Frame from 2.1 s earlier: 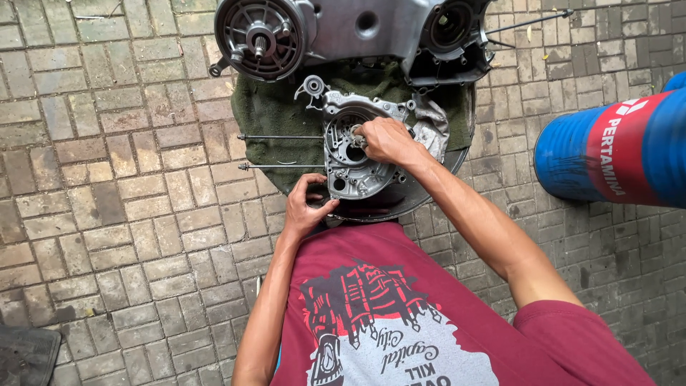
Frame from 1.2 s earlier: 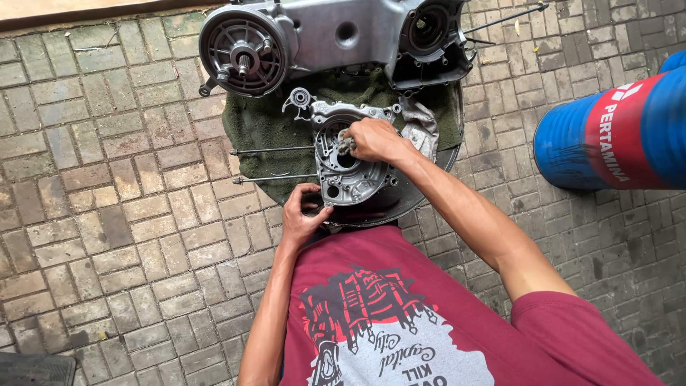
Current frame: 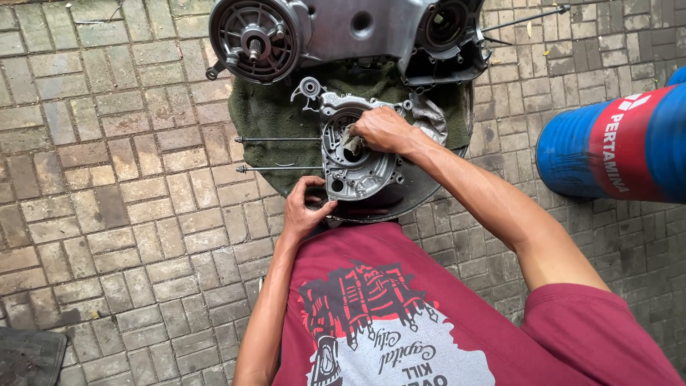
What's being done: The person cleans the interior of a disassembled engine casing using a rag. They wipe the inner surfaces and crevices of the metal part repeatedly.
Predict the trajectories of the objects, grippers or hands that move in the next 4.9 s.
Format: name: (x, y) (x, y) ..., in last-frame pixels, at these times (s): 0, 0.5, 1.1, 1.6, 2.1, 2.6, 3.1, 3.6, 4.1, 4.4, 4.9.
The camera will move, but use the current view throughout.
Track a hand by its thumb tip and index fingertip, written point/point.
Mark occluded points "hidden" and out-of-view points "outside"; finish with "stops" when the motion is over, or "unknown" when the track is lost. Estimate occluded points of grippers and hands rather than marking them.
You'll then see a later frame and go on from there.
small dirty grey rag: (352, 139) (345, 136) (367, 150) (360, 138) (347, 139) (360, 121) (356, 129) (352, 136) (355, 135) (355, 139) (347, 154)
right hand: (365, 134)/(368, 137) (355, 138)/(354, 136) (364, 160)/(375, 161) (367, 161)/(356, 134) (354, 145)/(342, 134) (367, 130)/(365, 124) (360, 139)/(357, 135) (355, 146)/(353, 142) (360, 146)/(351, 139) (352, 144)/(344, 134) (348, 166)/(338, 138)

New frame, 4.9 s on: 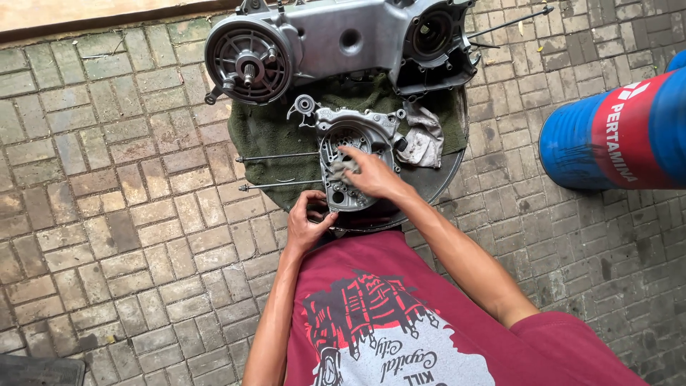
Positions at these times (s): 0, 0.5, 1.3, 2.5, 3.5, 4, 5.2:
small dirty grey rag: (344, 166) (349, 150) (352, 156) (343, 157) (359, 147) (352, 140) (374, 169)
right hand: (345, 178)/(334, 152) (350, 156)/(349, 155) (349, 157)/(341, 146) (339, 167)/(332, 145) (358, 150)/(350, 144) (348, 146)/(347, 142) (381, 181)/(382, 169)

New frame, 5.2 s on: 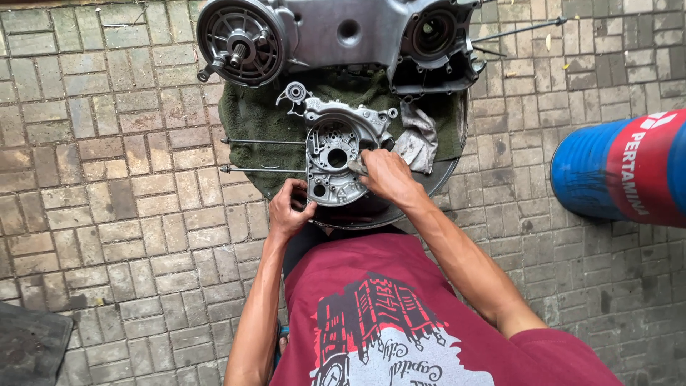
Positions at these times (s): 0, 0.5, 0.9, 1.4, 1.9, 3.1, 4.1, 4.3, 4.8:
small dirty grey rag: (358, 166) (339, 146) (338, 130) (339, 142) (331, 143) (332, 153) (334, 149) stops
left hand: (318, 202)/(304, 189) (294, 175)/(296, 189) (300, 179)/(295, 191) (300, 178)/(296, 189) (300, 178)/(294, 190) (312, 191)/(297, 192) stops
right hand: (363, 179)/(366, 167) (349, 155)/(340, 150) (337, 135)/(336, 129) (340, 158)/(336, 135) (331, 150)/(324, 132) (333, 160)/(321, 143) (334, 157)/(320, 144) (333, 157)/(319, 143) (331, 164)/(324, 143)

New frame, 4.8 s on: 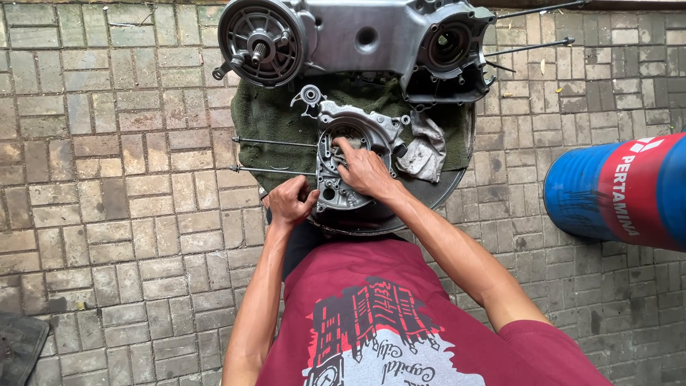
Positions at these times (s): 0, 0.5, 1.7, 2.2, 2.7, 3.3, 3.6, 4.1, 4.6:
small dirty grey rag: (343, 150) (344, 152) (347, 144) (346, 154) (359, 132) (343, 139) stops
right hand: (341, 166)/(335, 145) (345, 161)/(332, 144) (343, 165)/(338, 144) (347, 161)/(332, 143) (363, 139)/(352, 125) (335, 153)/(330, 144) (327, 161)/(332, 138) (334, 169)/(334, 142) (334, 166)/(331, 143)

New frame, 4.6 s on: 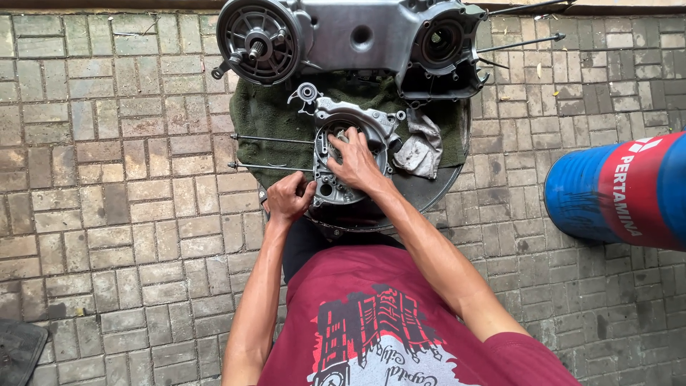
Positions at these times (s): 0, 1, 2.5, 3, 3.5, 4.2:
right hand: (331, 163)/(329, 139) (343, 142)/(334, 138) (339, 146)/(335, 144) (343, 135)/(331, 134) (340, 153)/(341, 151) (356, 132)/(359, 127)

